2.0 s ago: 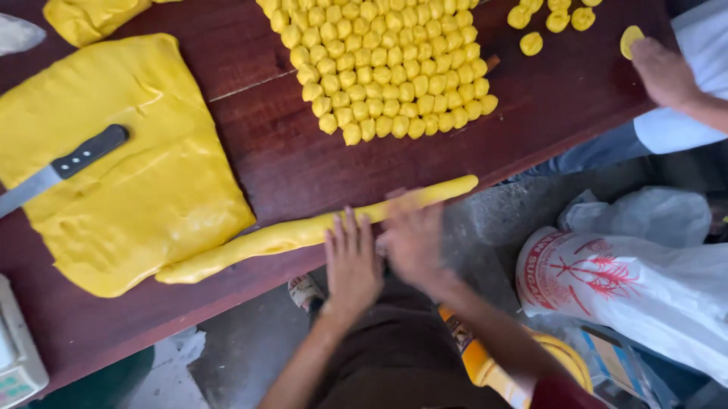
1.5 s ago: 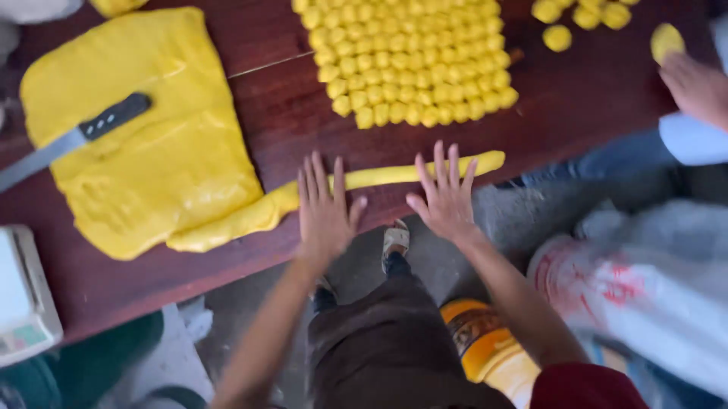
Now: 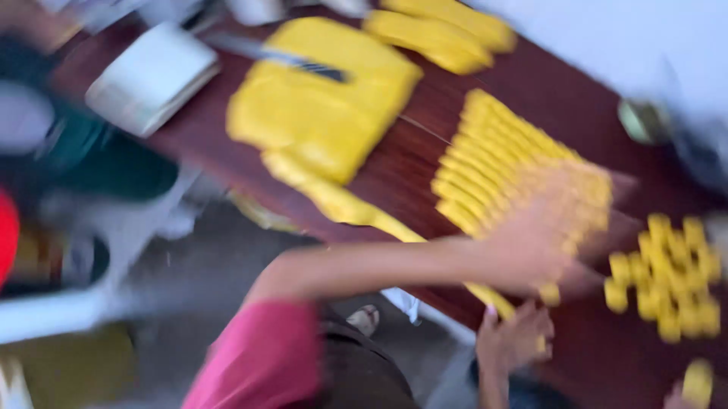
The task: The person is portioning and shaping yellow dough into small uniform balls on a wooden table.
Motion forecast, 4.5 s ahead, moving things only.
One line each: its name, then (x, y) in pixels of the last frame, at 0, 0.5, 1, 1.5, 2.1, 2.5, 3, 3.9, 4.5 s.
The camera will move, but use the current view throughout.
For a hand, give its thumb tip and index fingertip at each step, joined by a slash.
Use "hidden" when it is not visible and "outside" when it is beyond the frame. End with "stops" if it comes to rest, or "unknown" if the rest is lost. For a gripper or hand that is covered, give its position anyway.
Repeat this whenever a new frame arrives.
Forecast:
yellow dough rope: (381, 222) (381, 211) (404, 210) (475, 228) (480, 238) (472, 267) (471, 248) (389, 177) (437, 209)
yellow dough ball: hidden hidden hidden hidden hidden hidden hidden (459, 265) (477, 198)
left hand: (554, 276)/(574, 248) (401, 109)/(398, 80) (553, 239)/(561, 217) (512, 243)/(512, 203) (480, 245)/(485, 204) (507, 335)/(530, 309) (533, 369)/(544, 356) (413, 232)/(420, 224) (425, 187)/(430, 191)
right hand: (487, 303)/(538, 296) (395, 249)/(426, 218) (487, 263)/(520, 257) (560, 289)/(615, 309) (567, 315)/(613, 321) (568, 375)/(592, 376) (546, 354)/(586, 345) (452, 234)/(455, 240) (484, 193)/(502, 190)

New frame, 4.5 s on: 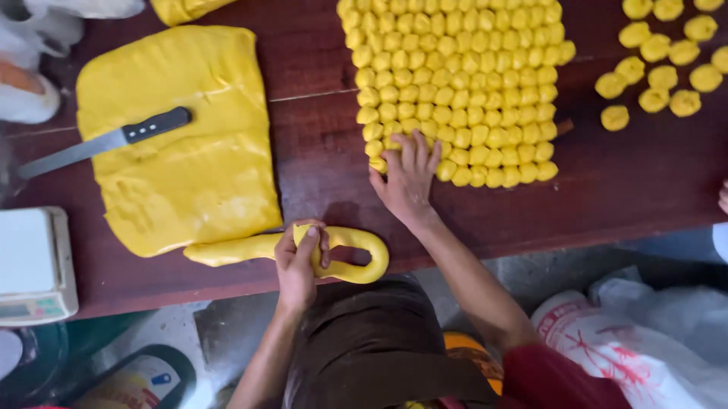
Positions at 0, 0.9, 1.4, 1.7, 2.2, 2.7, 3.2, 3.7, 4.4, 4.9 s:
yellow dough rope: (341, 237) (227, 260) (299, 240) (313, 220) (284, 259) (218, 283) (292, 230) (281, 233) (197, 279) (295, 239)
yellow dough ball: hidden (299, 344) (362, 133) (337, 7) (319, 11) stops
yellow dough ball: hidden hidden hidden hidden hidden (326, 257) (345, 69) (331, 38) (324, 29) (324, 29)
yellow dough ball: hidden hidden hidden hidden hidden hidden hidden hidden (318, 251) (364, 137)
left hand: (313, 229)/(322, 226) (286, 347)/(291, 329) (327, 215)/(330, 211) (313, 199)/(320, 194) (301, 205)/(296, 154) (285, 293)/(290, 277) (280, 179)/(286, 177) (264, 168)/(271, 166) (278, 283)/(277, 255) (299, 185)/(303, 188)
right hand: (374, 168)/(386, 154) (273, 323)/(275, 324) (352, 135)/(358, 116) (327, 8)/outside (301, 223)/(295, 191) (259, 270)/(275, 260) (330, 69)/(327, 42) (321, 43)/(331, 16) (241, 274)/(249, 265) (346, 137)/(354, 116)

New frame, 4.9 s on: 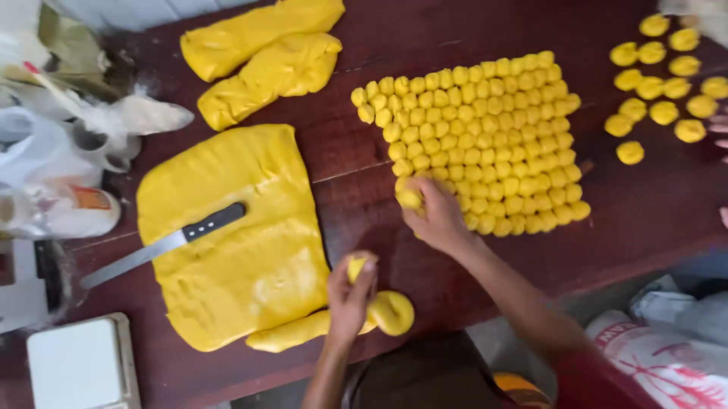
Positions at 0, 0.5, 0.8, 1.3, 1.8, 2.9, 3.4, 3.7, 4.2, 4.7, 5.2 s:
yellow dough rope: (375, 311) (367, 294) (359, 330) (308, 375) (370, 312) (310, 344) (360, 302) (356, 292) (324, 340) (296, 352) (347, 300)
yellow dough ball: (409, 199) (369, 126) (359, 124) stops
yellow dough ball: hidden hidden hidden (432, 326) (389, 156) (362, 136) stops
yellow dough ball: hidden hidden hidden hidden hidden (419, 314) (395, 167) (375, 150) (366, 151) stops
yellow dough ball: hidden hidden hidden hidden hidden hidden hidden hidden (406, 274) (442, 282) (371, 163)
left hand: (370, 258)/(374, 260) (338, 235)/(341, 224) (380, 266)/(375, 220) (391, 385)/(400, 367) (360, 267)/(363, 266) (374, 369)/(382, 349) (352, 260)/(356, 257) (334, 249)/(337, 241) (397, 319)/(400, 279) (381, 377)/(383, 370) (327, 269)/(333, 265)
right hand: (404, 206)/(409, 187) (359, 151)/(374, 110) (379, 267)/(379, 249) (389, 338)/(407, 334) (387, 161)/(390, 141) (371, 332)/(385, 329) (388, 175)/(395, 155) (366, 163)/(376, 133) (382, 300)/(386, 277) (427, 286)/(437, 281) (366, 170)/(378, 148)

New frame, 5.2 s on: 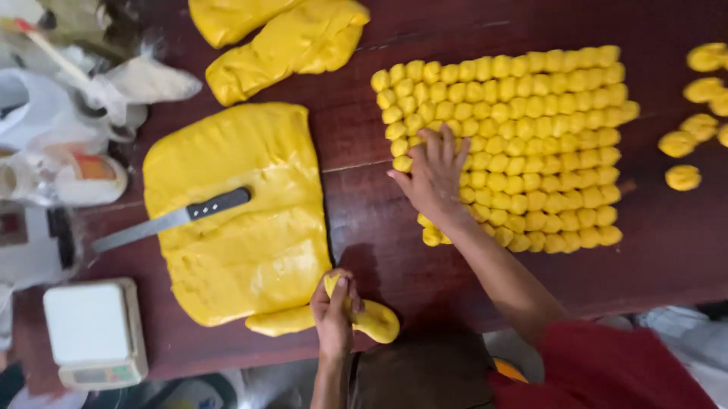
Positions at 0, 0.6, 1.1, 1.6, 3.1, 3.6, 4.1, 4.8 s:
yellow dough rope: (358, 315) (320, 360) (311, 372) (326, 319) (305, 337) (324, 302) (294, 339) (304, 315)
yellow dough ball: hidden (410, 312) (428, 308) (405, 192) (397, 182) stops
yellow dough ball: hidden hidden hidden hidden (422, 250) (402, 199) stops
yellow dough ball: hidden hidden hidden hidden hidden hidden (370, 334) (404, 233)
left hand: (341, 279)/(349, 275) (392, 347)/(402, 302) outside (362, 280)/(365, 281) (357, 306)/(361, 304) (354, 251)/(344, 216) (372, 345)/(377, 321) (362, 301)/(366, 301)
right hand: (396, 175)/(413, 154) (385, 339)/(394, 316) (408, 312)/(416, 311) (396, 200)/(412, 182) (410, 274)/(423, 256) (390, 238)/(404, 195) (352, 334)/(358, 322) (398, 246)/(404, 230)

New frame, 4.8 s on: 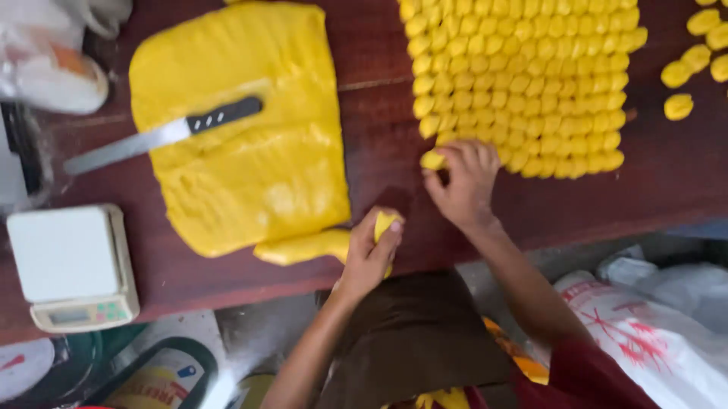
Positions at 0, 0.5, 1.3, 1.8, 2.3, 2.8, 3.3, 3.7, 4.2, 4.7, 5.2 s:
yellow dough rope: (336, 242) (351, 249) (309, 281) (346, 255) (339, 253) (337, 252) (356, 285) (342, 267) (438, 238) (436, 257) (421, 239)
yellow dough ball: hidden hidden (431, 258) (432, 166) (426, 169) stops
left hand: (398, 224)/(401, 225) (416, 206)/(411, 159) (372, 321)/(378, 313) (393, 257)/(397, 255) (378, 252)/(383, 249) (378, 265)/(383, 264) (387, 267)/(384, 222) (297, 287)/(297, 260) (343, 249)/(349, 232) (444, 288)/(452, 245) (444, 238)/(442, 200)
right hand: (427, 174)/(436, 155) (415, 225)/(420, 185) (412, 260)/(423, 262) (427, 176)/(449, 159) (386, 119)/(414, 64) (372, 37)/outside (491, 207)/(490, 196) (424, 264)/(420, 242) (538, 255)/(550, 253) (443, 272)/(463, 233) (449, 209)/(481, 182)

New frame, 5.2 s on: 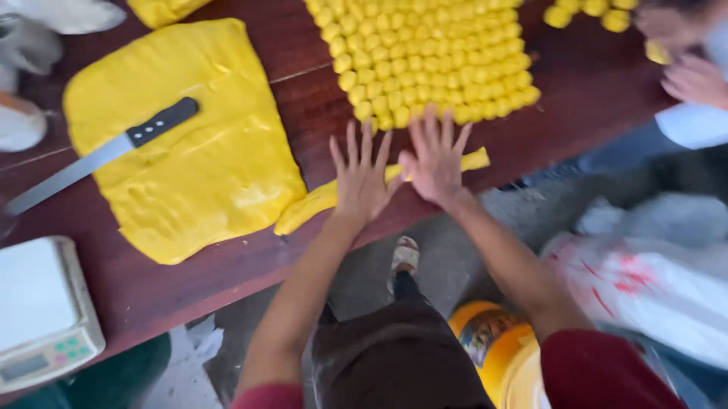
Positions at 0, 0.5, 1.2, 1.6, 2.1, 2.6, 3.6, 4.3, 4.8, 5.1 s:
yellow dough rope: (384, 180) (385, 167) (395, 161) (380, 192) (419, 162) (410, 172) (337, 133) (362, 110) (335, 162) (298, 178)
yellow dough ball: hidden hidden hidden hidden hidden hidden (396, 13) outside outside outside
left hand: (405, 169)/(392, 130) (362, 168)/(338, 129) (347, 185)/(319, 152) (450, 239)/(456, 201) (462, 174)/(443, 136) (498, 168)/(497, 148) (388, 73)/(390, 72) (308, 78)/(308, 73) (337, 113)/(329, 61) (391, 131)/(392, 102)
right hand: (405, 145)/(426, 106) (380, 163)/(399, 117) (425, 128)/(454, 84) (454, 208)/(479, 174) (495, 148)/(526, 110) (522, 153)/(533, 136) (401, 47)/(398, 40) outside (343, 96)/(338, 59) (370, 116)/(379, 96)

